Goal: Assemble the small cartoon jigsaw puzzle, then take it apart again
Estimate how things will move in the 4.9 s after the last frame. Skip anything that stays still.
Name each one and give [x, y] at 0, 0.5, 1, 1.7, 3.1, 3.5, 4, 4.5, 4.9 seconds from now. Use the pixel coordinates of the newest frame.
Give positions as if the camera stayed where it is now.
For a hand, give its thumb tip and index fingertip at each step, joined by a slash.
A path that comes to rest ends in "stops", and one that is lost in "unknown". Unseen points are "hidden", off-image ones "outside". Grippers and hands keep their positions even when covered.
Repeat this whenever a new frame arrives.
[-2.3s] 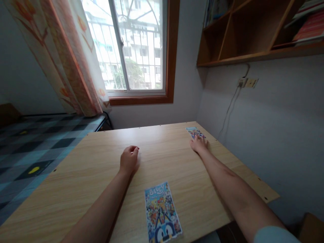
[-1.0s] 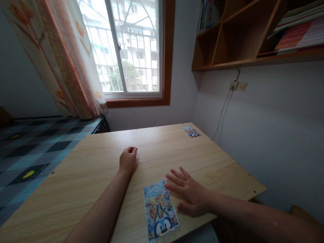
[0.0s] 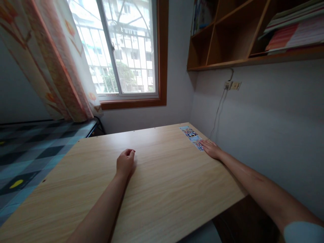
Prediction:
left hand: [133, 151]/[135, 153] [134, 151]/[135, 153] [135, 152]/[136, 154] [145, 156]/[140, 150] [143, 158]/[141, 153] stops
right hand: [203, 147]/[199, 142] [204, 147]/[200, 140] [185, 169]/[179, 157] [161, 153]/[161, 146] stops

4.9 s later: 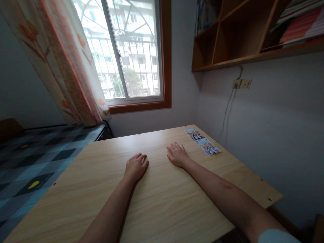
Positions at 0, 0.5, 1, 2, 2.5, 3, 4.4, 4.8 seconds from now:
Bluey reference picture sheet: [208, 146] [210, 146] [192, 158] [161, 221] stops
small cartoon jigsaw puzzle: [194, 134] [194, 134] [194, 134] [194, 134] [194, 135] [194, 135] [163, 159] [160, 168]
left hand: [146, 161]/[146, 156] [146, 161]/[146, 157] [146, 160]/[146, 157] [146, 161]/[147, 158] [153, 167]/[154, 158] [155, 165]/[155, 158] [154, 186]/[153, 166] [157, 197]/[154, 172]
right hand: [168, 155]/[167, 148] [198, 151]/[196, 143] [200, 163]/[197, 158] [184, 190]/[176, 182] [196, 143]/[198, 137] [195, 140]/[197, 136] [166, 156]/[168, 148] [165, 162]/[164, 156]

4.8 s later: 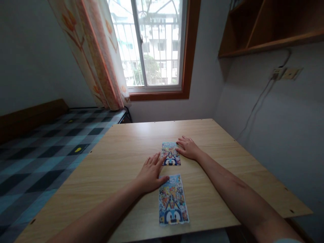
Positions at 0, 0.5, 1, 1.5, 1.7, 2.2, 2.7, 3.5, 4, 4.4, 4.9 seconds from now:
small cartoon jigsaw puzzle: [171, 154] [170, 159] stops
left hand: [166, 178]/[166, 156] [160, 156]/[161, 148] [162, 150]/[161, 147] stops
right hand: [176, 150]/[176, 144] [176, 155]/[174, 148] [175, 151]/[176, 147] [176, 149]/[176, 148] [175, 149]/[175, 147] [176, 148]/[176, 147] [176, 148]/[175, 148] [175, 149]/[172, 149] [175, 149]/[172, 148] [176, 149]/[172, 148] [176, 149]/[172, 144]

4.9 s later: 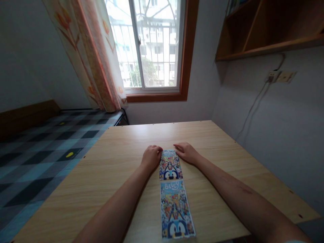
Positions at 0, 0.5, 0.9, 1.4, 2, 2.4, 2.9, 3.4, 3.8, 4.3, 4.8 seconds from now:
right hand: [177, 152]/[173, 147] [175, 155]/[171, 152] [174, 155]/[170, 153] [174, 154]/[170, 153] [169, 161]/[164, 154] [169, 161]/[164, 154] [169, 161]/[165, 154] [172, 156]/[169, 150] [171, 158]/[168, 153] stops

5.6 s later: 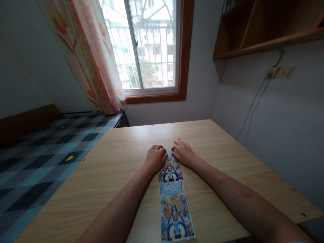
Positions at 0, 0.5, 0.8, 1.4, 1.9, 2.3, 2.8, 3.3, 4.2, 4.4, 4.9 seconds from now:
small blue jigsaw piece: hidden hidden [166, 153] [156, 148] [156, 149] [160, 148] stops
small light blue jigsaw piece: hidden hidden [171, 152] [175, 146] [173, 148] [168, 150] [166, 151] [166, 151] hidden hidden hidden
left hand: [166, 155]/[166, 154] [165, 154]/[166, 153] [166, 154]/[167, 154] [152, 148]/[153, 148] [153, 151]/[157, 150] [157, 151]/[161, 149] [160, 151]/[163, 148] [157, 149]/[160, 146] [164, 152]/[165, 148] [162, 153]/[163, 152] [161, 156]/[161, 159]
right hand: [173, 154]/[172, 152] [173, 153]/[172, 154] [173, 153]/[172, 155] [180, 146]/[176, 145] [177, 150]/[173, 149] [173, 150]/[169, 150] [171, 155]/[166, 153] [172, 153]/[167, 153] [175, 155]/[174, 155] [175, 157]/[177, 157] [176, 156]/[177, 154]

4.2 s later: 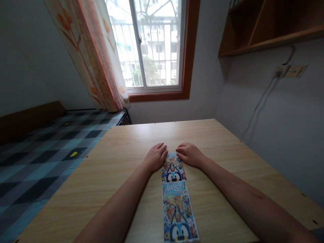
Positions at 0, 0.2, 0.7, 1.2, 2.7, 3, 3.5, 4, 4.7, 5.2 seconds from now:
left hand: [167, 151]/[167, 147] [165, 152]/[166, 151] [164, 155]/[163, 157] [163, 155]/[163, 157] [156, 148]/[156, 150] [153, 150]/[155, 150] [159, 151]/[162, 149] [168, 157]/[166, 156] [167, 156]/[167, 153] [167, 152]/[169, 153]
right hand: [177, 154]/[177, 154] [178, 156]/[180, 156] [178, 155]/[180, 153] [181, 149]/[181, 150] [174, 153]/[170, 150] [175, 151]/[172, 149] [178, 152]/[177, 154] [175, 157]/[173, 153] [176, 157]/[173, 153] [177, 153]/[175, 154]

